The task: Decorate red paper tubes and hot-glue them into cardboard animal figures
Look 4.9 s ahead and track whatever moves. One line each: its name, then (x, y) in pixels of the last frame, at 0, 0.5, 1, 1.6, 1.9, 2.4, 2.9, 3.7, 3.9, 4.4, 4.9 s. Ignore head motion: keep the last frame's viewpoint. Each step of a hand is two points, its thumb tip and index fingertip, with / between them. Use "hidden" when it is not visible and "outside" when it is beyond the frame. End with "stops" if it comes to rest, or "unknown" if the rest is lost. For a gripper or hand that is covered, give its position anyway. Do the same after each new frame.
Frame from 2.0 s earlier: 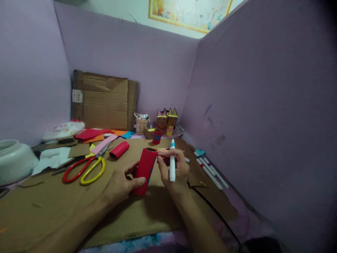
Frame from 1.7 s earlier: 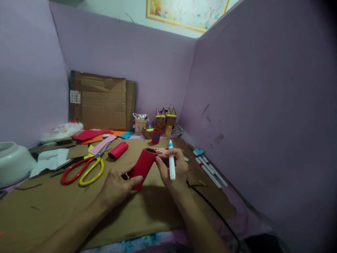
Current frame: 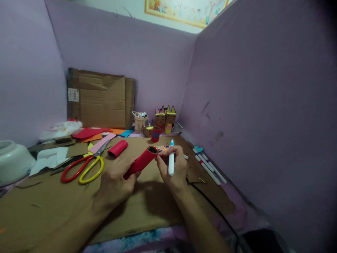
long red paper tube with blue spots: (141, 163) (141, 168) (143, 170) (142, 165) (142, 165) (139, 160) (143, 174) stops
white marker with blue tip: (172, 158) (177, 157) (171, 158) (171, 158) (172, 158) (171, 158) (185, 155) (174, 165) stops
left hand: (135, 169)/(138, 157) (143, 171)/(143, 163) (144, 173)/(141, 161) (138, 172)/(140, 161) (135, 173)/(141, 162) (133, 167)/(134, 156) (146, 178)/(147, 171) (149, 180)/(149, 172) stops
right hand: (158, 157)/(167, 154) (161, 153)/(171, 152) (158, 156)/(167, 153) (158, 156)/(167, 154) (160, 156)/(169, 154) (158, 157)/(167, 154) (176, 149)/(171, 146) (164, 160)/(161, 164) (164, 160)/(161, 162) (163, 160)/(160, 162) (163, 161)/(161, 166)

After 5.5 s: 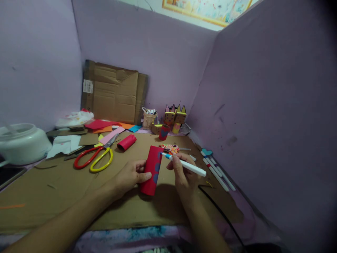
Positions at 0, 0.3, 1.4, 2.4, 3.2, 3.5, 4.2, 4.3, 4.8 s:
right hand: (175, 158)/(171, 161) (175, 158)/(172, 160) (174, 160)/(170, 165) (174, 158)/(171, 160) (174, 158)/(170, 163) (177, 157)/(173, 158) (180, 158)/(175, 154) (178, 158)/(172, 155) (177, 158)/(171, 157)

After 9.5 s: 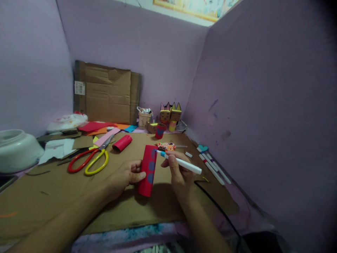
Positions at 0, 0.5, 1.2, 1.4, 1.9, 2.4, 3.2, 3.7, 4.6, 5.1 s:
right hand: (171, 157)/(165, 155) (171, 157)/(165, 156) (171, 156)/(165, 155) (172, 156)/(165, 155) (172, 156)/(165, 158) (171, 157)/(164, 160) (171, 158)/(164, 161) (171, 158)/(165, 157) (171, 158)/(165, 156) (177, 156)/(169, 158)

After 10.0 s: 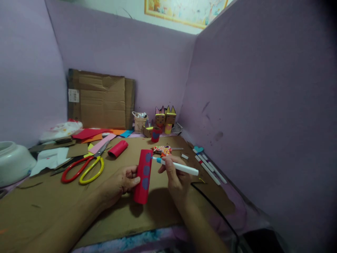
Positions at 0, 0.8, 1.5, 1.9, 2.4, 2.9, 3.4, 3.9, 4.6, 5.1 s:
white marker with blue tip: (176, 166) (176, 166) (174, 160) (171, 155) (162, 152) (158, 152) (179, 164) (175, 166) (171, 168) (168, 167)
left hand: (144, 179)/(149, 173) (148, 179)/(149, 169) (144, 181)/(151, 175) (146, 176)/(146, 164) (145, 179)/(144, 170) (144, 176)/(145, 173) (145, 174)/(145, 169) stops
right hand: (168, 160)/(160, 164) (167, 161)/(161, 161) (167, 154)/(166, 149) (160, 158)/(166, 146) (146, 155)/(156, 142) (144, 154)/(152, 142) (171, 159)/(165, 155) (167, 160)/(161, 158) (163, 162)/(155, 163) (160, 162)/(153, 164)

